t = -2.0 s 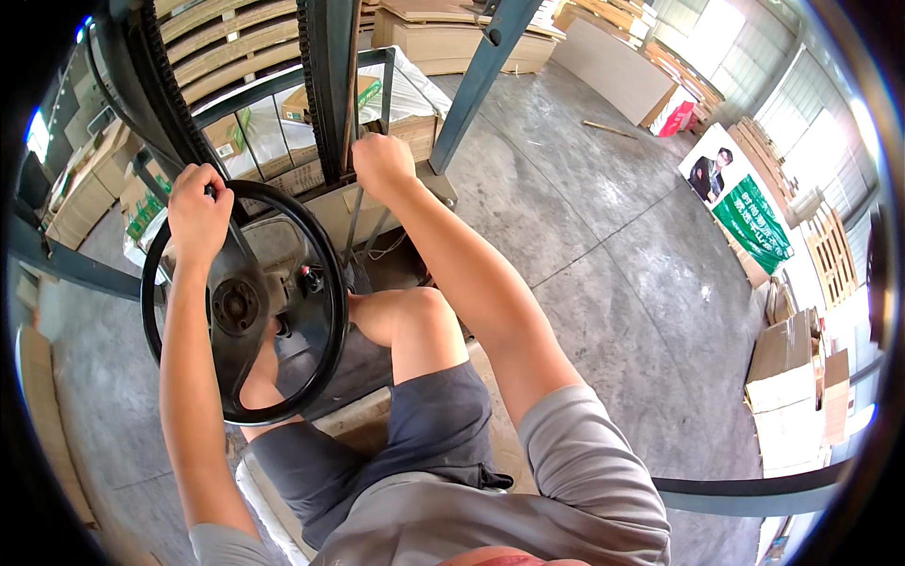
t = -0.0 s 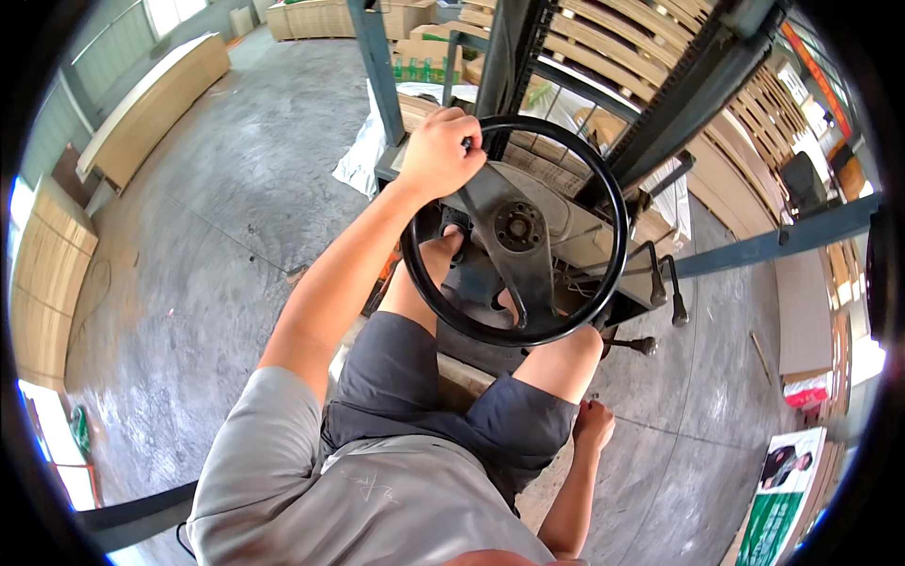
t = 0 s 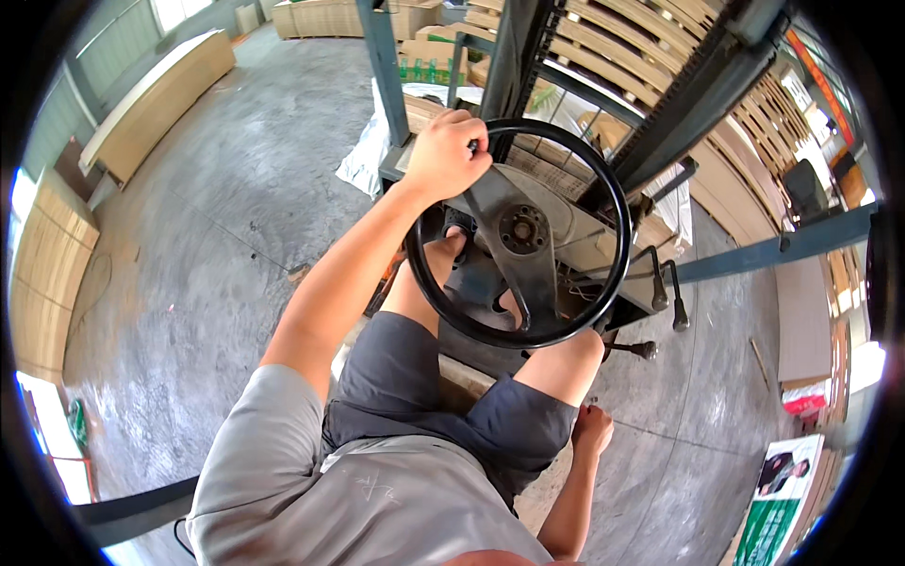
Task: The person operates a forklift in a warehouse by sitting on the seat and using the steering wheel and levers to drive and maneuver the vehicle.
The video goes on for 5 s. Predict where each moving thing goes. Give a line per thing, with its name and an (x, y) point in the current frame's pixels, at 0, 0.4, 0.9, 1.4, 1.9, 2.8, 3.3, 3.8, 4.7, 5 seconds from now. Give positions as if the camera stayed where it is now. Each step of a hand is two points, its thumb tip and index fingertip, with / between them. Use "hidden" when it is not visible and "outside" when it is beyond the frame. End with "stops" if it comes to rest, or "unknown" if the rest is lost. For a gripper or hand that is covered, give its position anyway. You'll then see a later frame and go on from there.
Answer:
black steering wheel: (520, 232) (525, 232) (514, 232) (509, 236) (512, 240) (503, 234) (507, 232) (522, 218) (541, 208) (547, 203)
outer bent hydraulic lever: (679, 304) (679, 304) (679, 304) (698, 259) (700, 263) (693, 252) (703, 263) (703, 263) (715, 277) (719, 291)
short black handle lever: (591, 409) (583, 421) (585, 430) stops
forklift: (526, 252) (526, 252) (526, 252) (526, 252) (526, 252) (512, 251) (505, 272) (517, 267) (536, 266) (536, 273)
left hand: (480, 149)/(476, 145) (481, 154)/(477, 149) (476, 149)/(470, 145) (455, 146)/(459, 142) (460, 151)/(461, 148) (460, 146)/(459, 144) (495, 124)/(499, 121) (508, 115)/(512, 113) (536, 109)/(539, 103) (546, 109)/(546, 104)
right hand: (583, 402)/(585, 409) (577, 415)/(578, 422) (663, 346)/(690, 334) (703, 245)/(699, 248) (703, 254)/(700, 255) (696, 244)/(691, 245) (703, 250)/(699, 252) (703, 251)/(698, 256) (719, 268)/(714, 274) (721, 281)/(719, 287)

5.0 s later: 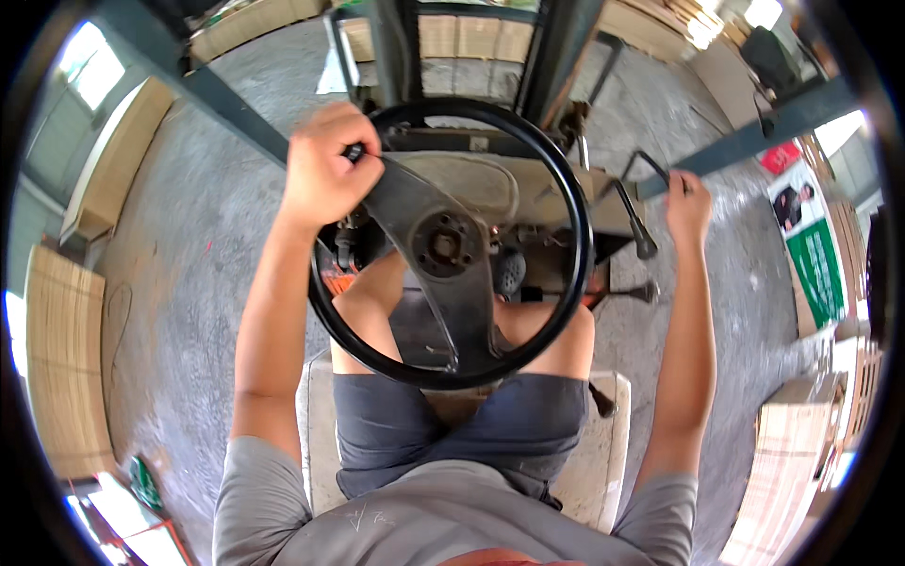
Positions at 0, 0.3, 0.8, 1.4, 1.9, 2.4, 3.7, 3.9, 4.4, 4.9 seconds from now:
black steering wheel: (445, 243) (451, 244) (486, 246) (453, 400) (396, 555) outside outside outside outside outside
outer bent hydraulic lever: (674, 180) (655, 260) (687, 264) (687, 432) outside outside outside outside stops
straight gear lever with round knob: (641, 293) (641, 293) (641, 293) (641, 293) (641, 293) (641, 293) (641, 293) (617, 518) outside outside
short black handle lever: (602, 402) (602, 402) (602, 402) (602, 402) (602, 402) (602, 402) (602, 402) (602, 402) outside outside
forklift: (474, 241) (453, 247) (456, 251) (452, 389) (433, 542) (438, 560) outside outside outside outside
left hand: (369, 151)/(364, 147) (392, 151)/(380, 145) (509, 113)/(505, 102) (589, 506)/(592, 500) outside outside unknown
right hand: (673, 168)/(671, 171) (674, 287)/(676, 274) (705, 276)/(704, 263) (696, 393)/(696, 378) (655, 503)/(659, 489) (638, 528)/(645, 515) outside/(633, 563) outside outside outside

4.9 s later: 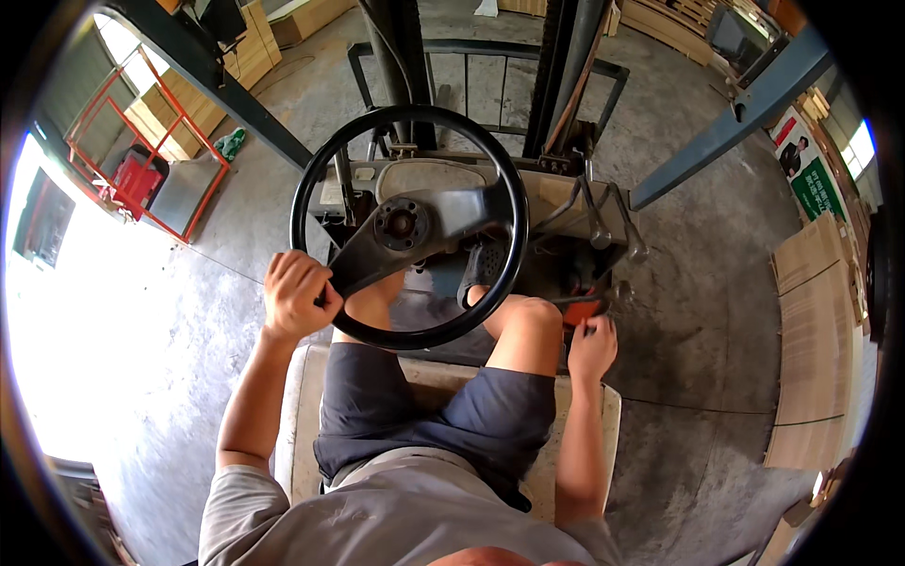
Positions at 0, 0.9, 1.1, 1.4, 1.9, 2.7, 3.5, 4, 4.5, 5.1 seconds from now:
black steering wheel: (406, 226) (412, 235) (424, 233) (431, 230) (447, 223) (415, 160) (403, 107) (415, 84) (431, 68) (465, 50)
outer bent hydraulic lever: (635, 239) (635, 240) (641, 234) (637, 245) (645, 231) (572, 178) (523, 112) (521, 93) (527, 87) (534, 72)
inner bent hydraulic lever: (597, 228) (597, 228) (597, 228) (597, 228) (597, 228) (523, 164) (476, 87) (481, 67) (492, 62) (511, 57)
forklift: (467, 233) (455, 236) (458, 241) (452, 238) (452, 232) (427, 167) (435, 106) (444, 84) (461, 76) (483, 62)
left hand: (323, 277)/(326, 271) (382, 112)/(389, 96) (424, 101)/(427, 96) (396, 110)/(394, 109) (362, 155)/(361, 153) (370, 90)/(371, 87) (440, 47)/(452, 41) (459, 45)/(468, 42) (471, 55)/(478, 52) (494, 55)/(495, 51)
right hand: (583, 314)/(589, 320) (640, 239)/(641, 221) (650, 244)/(646, 226) (645, 256)/(642, 240) (643, 225)/(653, 223) (549, 178)/(559, 166) (506, 112)/(512, 104) (507, 91)/(515, 88) (515, 87)/(522, 83) (529, 76)/(535, 72)

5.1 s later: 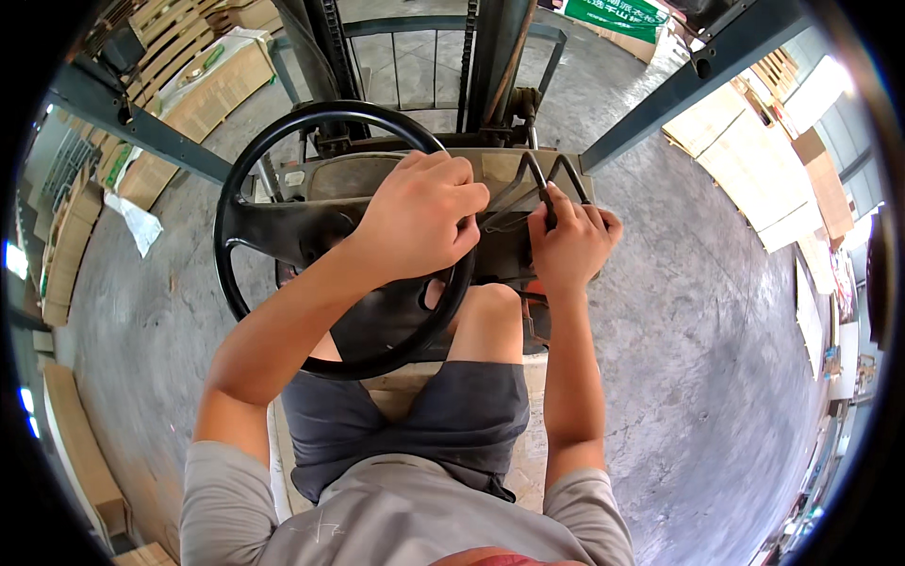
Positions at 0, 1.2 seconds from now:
black steering wheel: (344, 238) (336, 106)
outer bent hydraulic lever: (590, 204) (487, 116)
inner bent hydraulic lever: (547, 208) (467, 118)
forklift: (417, 233) (359, 113)
left hand: (464, 212)/(468, 205) (307, 164)/(305, 157)
right hand: (548, 200)/(551, 182) (467, 114)/(477, 108)

